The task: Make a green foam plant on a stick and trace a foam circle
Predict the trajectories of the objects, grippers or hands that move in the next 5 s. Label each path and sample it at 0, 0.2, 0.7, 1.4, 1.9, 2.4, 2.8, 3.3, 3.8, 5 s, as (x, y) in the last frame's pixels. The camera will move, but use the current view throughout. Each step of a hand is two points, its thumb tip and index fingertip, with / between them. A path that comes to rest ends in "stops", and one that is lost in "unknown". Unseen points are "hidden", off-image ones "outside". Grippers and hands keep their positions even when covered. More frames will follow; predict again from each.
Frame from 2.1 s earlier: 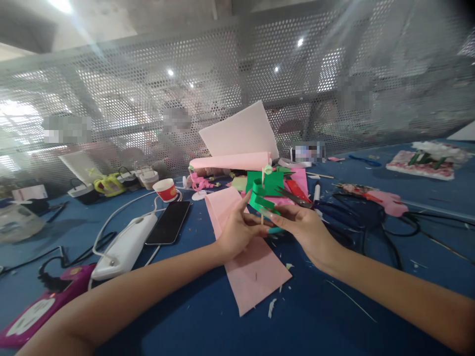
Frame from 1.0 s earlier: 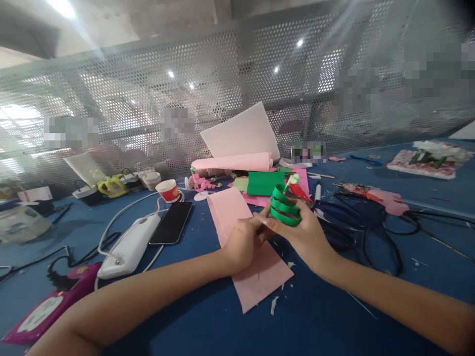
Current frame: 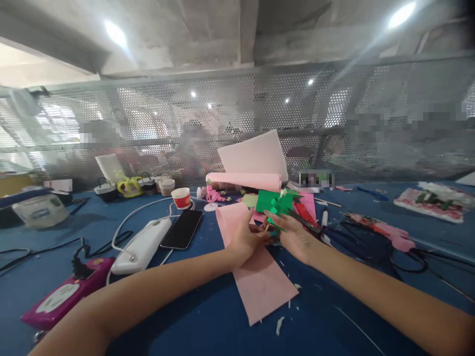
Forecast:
green foam spiral plant on a stick: (275, 211) (279, 210) (278, 211) (267, 204) (267, 205) (273, 208) (273, 206) (259, 199) (256, 199) (234, 190)
left hand: (277, 231)/(258, 210) (277, 232)/(259, 209) (278, 233)/(259, 208) (273, 224)/(258, 205) (276, 230)/(267, 211) (277, 232)/(272, 212) (275, 229)/(274, 215) (264, 217)/(253, 200) (261, 217)/(254, 207) (239, 206)/(231, 197)
right hand: (270, 216)/(265, 216) (264, 219)/(267, 218) (269, 224)/(266, 213) (276, 218)/(279, 210) (278, 220)/(278, 218) (277, 223)/(279, 215) (278, 222)/(280, 215) (283, 210)/(274, 215) (284, 211)/(275, 219) (276, 224)/(276, 224)

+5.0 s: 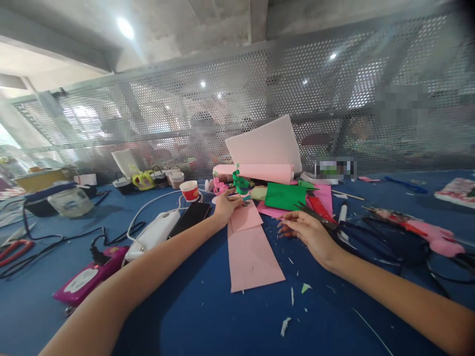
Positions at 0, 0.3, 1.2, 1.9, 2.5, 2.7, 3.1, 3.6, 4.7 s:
green foam spiral plant on a stick: (240, 182) (240, 184) (279, 205) (283, 207) (280, 205) (280, 206) (284, 208) (274, 199) (252, 188)
left hand: (245, 199)/(237, 189) (245, 199)/(238, 189) (285, 228)/(273, 209) (283, 231)/(274, 208) (285, 230)/(274, 209) (286, 230)/(274, 209) (290, 235)/(280, 211) (285, 226)/(271, 208) (255, 204)/(244, 191)
right hand: (284, 219)/(284, 219) (279, 232)/(274, 223) (279, 212)/(278, 204) (279, 208)/(273, 203) (279, 213)/(284, 188) (281, 213)/(282, 190) (282, 212)/(278, 200) (290, 204)/(287, 198) (264, 275)/(243, 254)

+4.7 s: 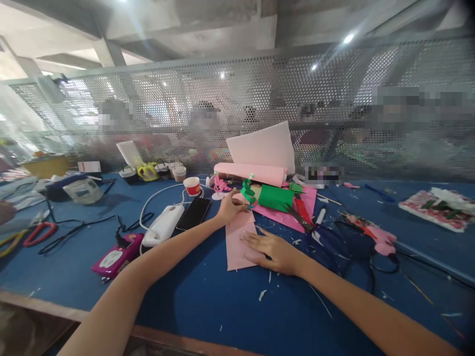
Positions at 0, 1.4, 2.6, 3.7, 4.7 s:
green foam spiral plant on a stick: (248, 192) (248, 194) (256, 202) (257, 208) (252, 211)
left hand: (249, 206)/(241, 193) (255, 213)/(247, 203) (251, 196)/(257, 188) (255, 204)/(255, 200) (253, 208)/(261, 192)
right hand: (252, 262)/(238, 247) (269, 221)/(267, 215) (259, 221)/(256, 221) (256, 225)/(257, 229) (259, 225)/(265, 229)

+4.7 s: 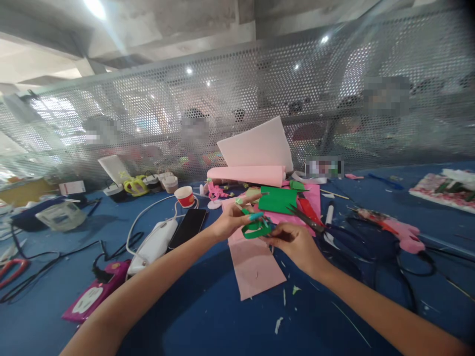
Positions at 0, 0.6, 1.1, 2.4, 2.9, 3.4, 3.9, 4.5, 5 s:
green foam spiral plant on a stick: (254, 221) (257, 222) (256, 221) (262, 225) stops
left hand: (255, 218)/(261, 196) (260, 217)/(261, 207) (260, 215)/(259, 207) (267, 218)/(269, 208) (266, 218)/(268, 208) (270, 222)/(271, 215) (273, 226)/(274, 217) stops

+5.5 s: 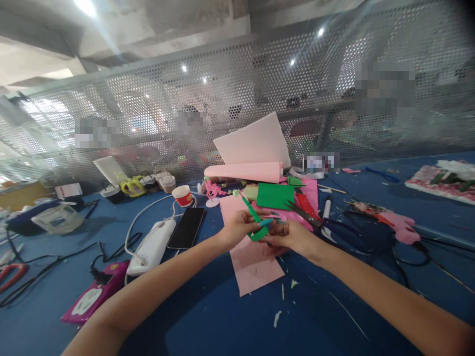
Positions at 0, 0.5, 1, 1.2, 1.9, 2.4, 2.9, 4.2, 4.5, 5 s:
green foam spiral plant on a stick: (255, 219) (264, 226) (261, 224) (260, 226) (259, 224) (259, 220) (258, 216) (256, 208) (252, 210) (253, 212)
left hand: (270, 226)/(273, 216) (274, 232)/(276, 220) (270, 231)/(274, 220) (272, 231)/(275, 220) (274, 233)/(277, 223) (275, 235)/(277, 224) (270, 230)/(273, 222) (260, 216)/(259, 192) (250, 215)/(260, 188) (258, 214)/(257, 191)
right hand: (262, 243)/(260, 239) (257, 248)/(265, 241) (257, 246)/(267, 246) (257, 245)/(273, 244) (259, 250)/(266, 242) (260, 244)/(260, 241) (261, 242)/(257, 239) (263, 228)/(261, 244) (263, 228)/(261, 244) (261, 231)/(260, 247)

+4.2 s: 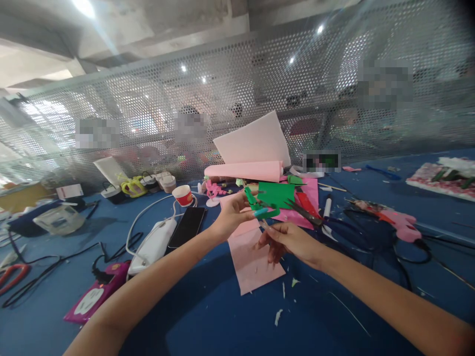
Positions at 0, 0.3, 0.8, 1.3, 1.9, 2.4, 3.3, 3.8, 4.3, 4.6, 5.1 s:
green foam spiral plant on a stick: (256, 207) (252, 210) (254, 211) (255, 201) (252, 208) (257, 208) (262, 201) (259, 203) (261, 201) (259, 200) (230, 189)
left hand: (260, 215)/(260, 191) (250, 214)/(261, 187) (258, 213)/(257, 190) (235, 188)/(241, 180) (251, 205)/(254, 194) (259, 213)/(261, 197) (242, 211)/(254, 187) (252, 228)/(260, 199) (271, 223)/(267, 214) (270, 221)/(263, 212) (237, 202)/(228, 190)
right hand: (263, 227)/(262, 243) (264, 227)/(261, 243) (261, 230)/(261, 246) (264, 227)/(265, 245) (260, 231)/(255, 249) (262, 227)/(258, 241) (266, 224)/(261, 237) (266, 224)/(261, 235) (264, 225)/(259, 230) (256, 226)/(253, 229) (252, 234)/(253, 230)

